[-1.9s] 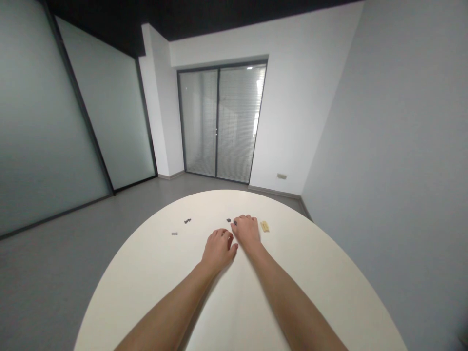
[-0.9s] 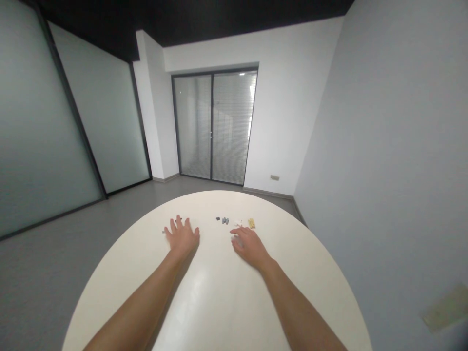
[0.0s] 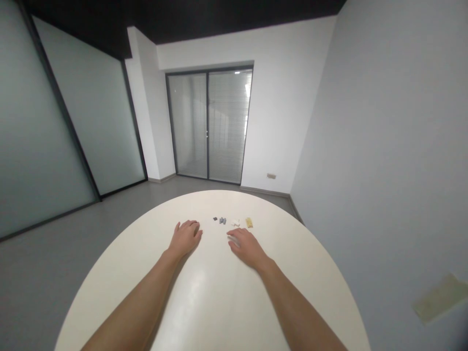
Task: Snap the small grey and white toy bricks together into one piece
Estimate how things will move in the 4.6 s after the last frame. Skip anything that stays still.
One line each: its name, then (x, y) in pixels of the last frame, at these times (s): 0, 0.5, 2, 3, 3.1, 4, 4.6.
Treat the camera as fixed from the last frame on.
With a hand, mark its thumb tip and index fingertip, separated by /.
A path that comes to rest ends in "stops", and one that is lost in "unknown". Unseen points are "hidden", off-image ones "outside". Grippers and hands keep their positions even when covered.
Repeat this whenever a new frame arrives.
left hand: (199, 230)/(201, 228) (205, 234)/(209, 236) (221, 236)/(223, 238) (222, 235)/(225, 233) stops

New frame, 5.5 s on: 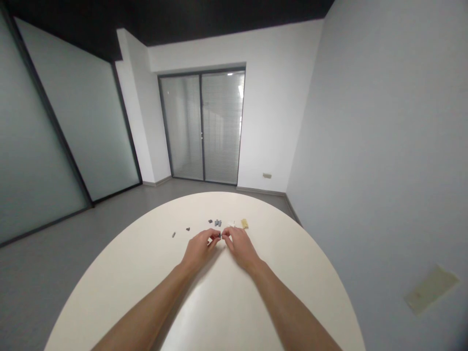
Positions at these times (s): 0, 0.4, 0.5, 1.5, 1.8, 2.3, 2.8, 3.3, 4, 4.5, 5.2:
left hand: (218, 238)/(221, 237) (218, 237)/(221, 234) (218, 237)/(221, 234) (218, 236)/(221, 237) (218, 236)/(220, 238) (217, 236)/(221, 236) (217, 239)/(222, 234) (219, 238)/(222, 236) (219, 238)/(221, 235) (217, 240)/(220, 238) (203, 237)/(204, 235)

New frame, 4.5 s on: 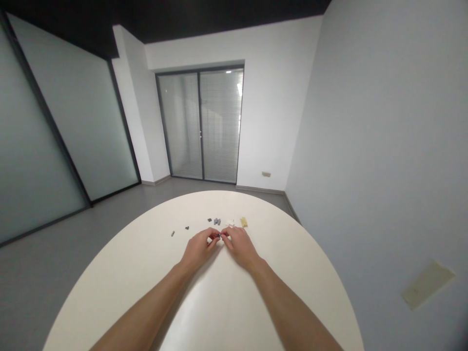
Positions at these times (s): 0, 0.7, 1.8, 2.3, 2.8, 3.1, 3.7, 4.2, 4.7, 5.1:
flat grey toy brick: (173, 234) (173, 234) (173, 234) (173, 234) (173, 234) (173, 234) (194, 235) (213, 236) (218, 238) (218, 238)
small dark grey toy brick: (219, 235) hidden hidden (207, 224) stops
left hand: (217, 239)/(220, 237) (202, 236)/(203, 234) (208, 237)/(208, 234) (212, 237)/(206, 218) (213, 237)/(208, 218) (200, 231)/(194, 219) (203, 237)/(194, 223) (209, 239)/(216, 233) (215, 245)/(225, 239) (216, 244)/(223, 238)

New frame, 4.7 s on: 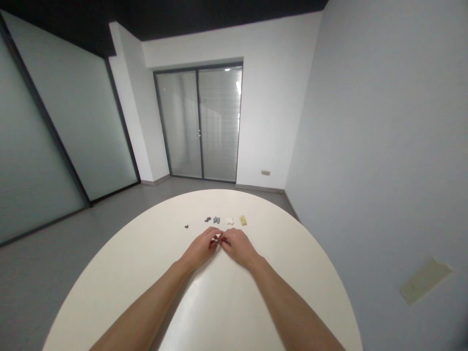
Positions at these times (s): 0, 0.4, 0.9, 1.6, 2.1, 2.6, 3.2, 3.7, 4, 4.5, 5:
left hand: (214, 244)/(224, 237) (215, 243)/(223, 236) (215, 237)/(219, 236) (219, 234)/(221, 233) (220, 235)/(222, 236) (220, 238)/(223, 239) (219, 239)/(222, 238) (220, 238)/(221, 239) (220, 238)/(221, 238) (219, 234)/(222, 233) (217, 234)/(221, 232)
right hand: (222, 243)/(220, 243) (223, 239)/(220, 241) (221, 237)/(220, 234) (217, 244)/(219, 235) (212, 251)/(220, 234) (213, 253)/(221, 237) (214, 252)/(221, 239) (213, 252)/(221, 238) (213, 251)/(221, 236) (213, 247)/(221, 234) (220, 237)/(221, 233)

